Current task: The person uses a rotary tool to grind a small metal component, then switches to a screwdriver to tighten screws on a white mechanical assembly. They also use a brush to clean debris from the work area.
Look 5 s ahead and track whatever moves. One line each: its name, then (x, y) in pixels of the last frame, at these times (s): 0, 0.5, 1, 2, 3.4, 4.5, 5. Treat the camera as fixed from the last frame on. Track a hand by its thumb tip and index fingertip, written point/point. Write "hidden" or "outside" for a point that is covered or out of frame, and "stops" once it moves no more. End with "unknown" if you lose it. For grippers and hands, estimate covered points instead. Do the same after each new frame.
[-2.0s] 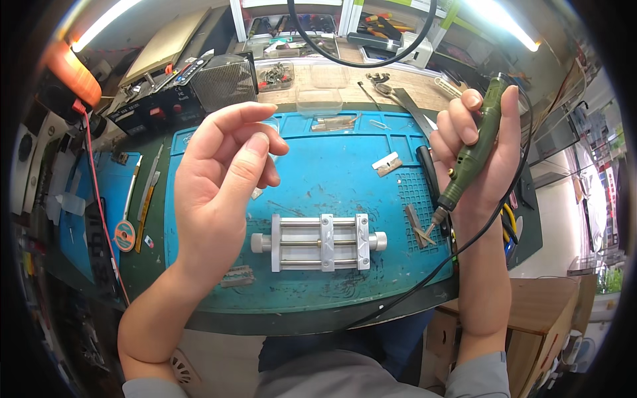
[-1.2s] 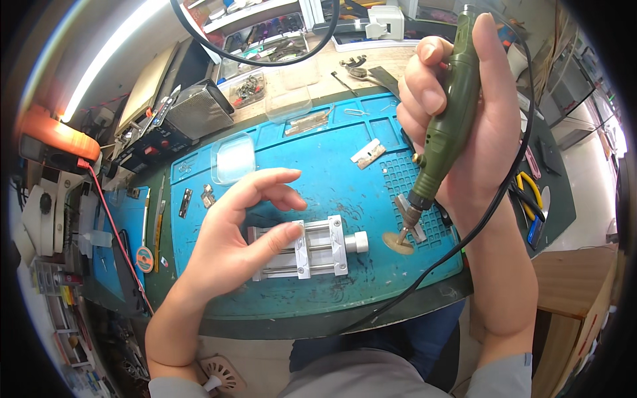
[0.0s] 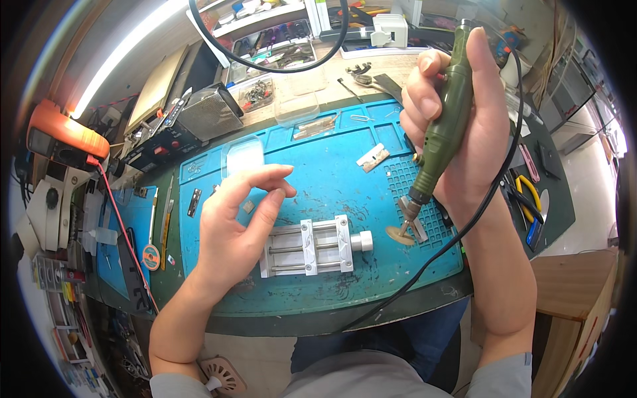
left hand: (277, 195)/(286, 170) (260, 179)/(275, 155) (259, 179)/(266, 146) (291, 196)/(293, 165) (306, 221)/(309, 181) (271, 180)/(274, 155) (271, 183)/(275, 158)

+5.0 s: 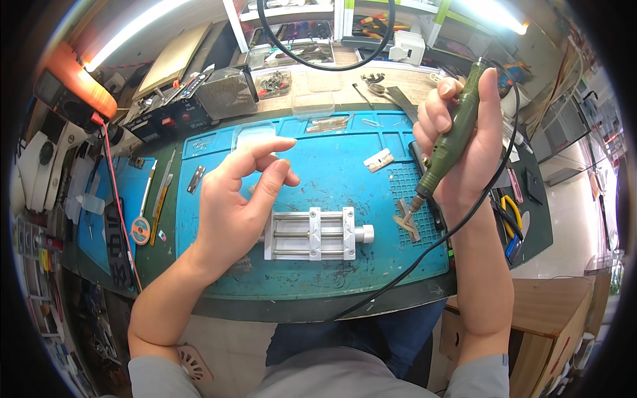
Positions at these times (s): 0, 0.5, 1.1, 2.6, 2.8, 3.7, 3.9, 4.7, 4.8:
green rotary tool: (450, 145) (449, 142) (451, 141) (137, 230) (128, 188) (129, 177) stops
blue toothbrush: hidden hidden hidden (479, 183) (479, 172) (394, 225) (397, 241) (416, 231) (425, 262)
left hand: (285, 168)/(291, 145) (282, 166)/(289, 144) (283, 166)/(290, 143) (168, 174)/(127, 138) (154, 154)/(132, 110) (136, 148)/(142, 98) stops
right hand: (499, 73)/(443, 93) (498, 73)/(440, 95) (500, 74)/(443, 94) (489, 208)/(491, 182) (487, 212)/(483, 183) (425, 250)/(399, 232) (425, 252)/(402, 236) (442, 252)/(427, 233) (455, 251)/(440, 230)

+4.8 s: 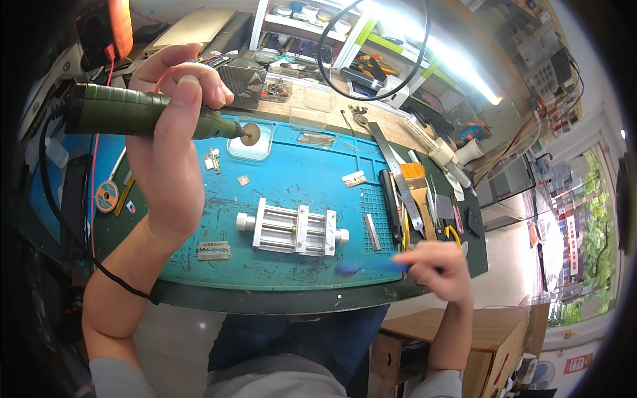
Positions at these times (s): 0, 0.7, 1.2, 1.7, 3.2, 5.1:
green rotary tool: (154, 114) (155, 127) (162, 124) (162, 122) (178, 141) (172, 146)
blue toothbrush: (386, 267) (353, 220) (355, 206) (360, 203) (369, 162) hidden
left hand: (176, 91)/(200, 48) (154, 103)/(190, 49) (151, 92)/(184, 47) (149, 93)/(180, 47) (141, 94)/(204, 71) (146, 96)/(197, 74)
right hand: (412, 259)/(401, 242) (370, 217)/(377, 211) (373, 210)/(375, 211) (372, 200)/(388, 206) (387, 167)/(392, 173) unknown

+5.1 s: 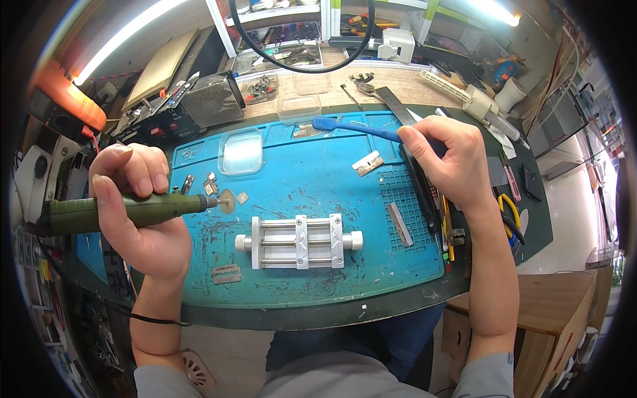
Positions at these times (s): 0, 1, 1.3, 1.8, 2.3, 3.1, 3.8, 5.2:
green rotary tool: (131, 211) (115, 217) (111, 211) (117, 214) (127, 217) (130, 223) stops
left hand: (93, 185)/(127, 140) (73, 243)/(114, 145) (73, 231)/(102, 126) (68, 232)/(114, 148) (65, 232)/(116, 167) (73, 248)/(111, 154) (70, 253)/(117, 171) (66, 257)/(112, 170)

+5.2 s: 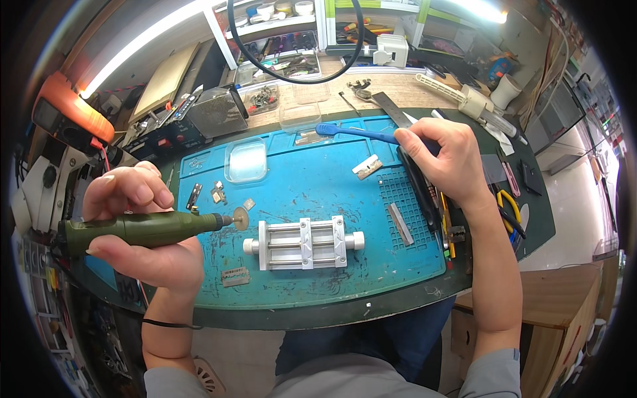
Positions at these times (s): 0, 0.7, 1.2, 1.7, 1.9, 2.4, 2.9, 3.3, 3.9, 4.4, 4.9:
green rotary tool: (145, 229) (145, 228) (145, 227) (145, 227) (145, 227) (145, 226) (144, 226) (145, 227) (146, 227) (145, 228) (208, 298)
left hand: (82, 258)/(125, 179) (83, 254)/(127, 181) (83, 252)/(127, 179) (83, 253)/(125, 177) (84, 253)/(126, 177) (83, 253)/(125, 176) (84, 253)/(126, 177) (85, 254)/(124, 176) (84, 253)/(124, 176) (85, 253)/(126, 178) (243, 287)/(222, 259)

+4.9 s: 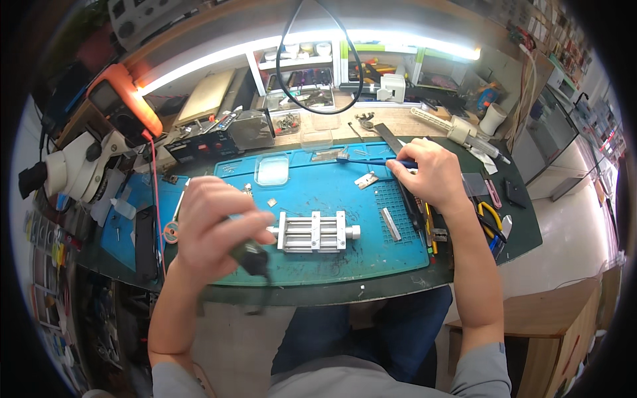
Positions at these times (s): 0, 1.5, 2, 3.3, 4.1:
green rotary tool: (242, 251) (215, 307) (223, 303) (112, 214) (113, 207)
blue toothbrush: (378, 162) (387, 216) (407, 198) (400, 208) (400, 208)
left hand: (269, 247)/(259, 220) (234, 318)/(213, 283) (245, 323)/(226, 286) (116, 221)/(108, 215) (118, 231)/(117, 222)
right hand: (392, 162)/(404, 161) (411, 224)/(408, 210) (408, 213)/(412, 197) (337, 261)/(324, 252) (352, 269)/(342, 255)

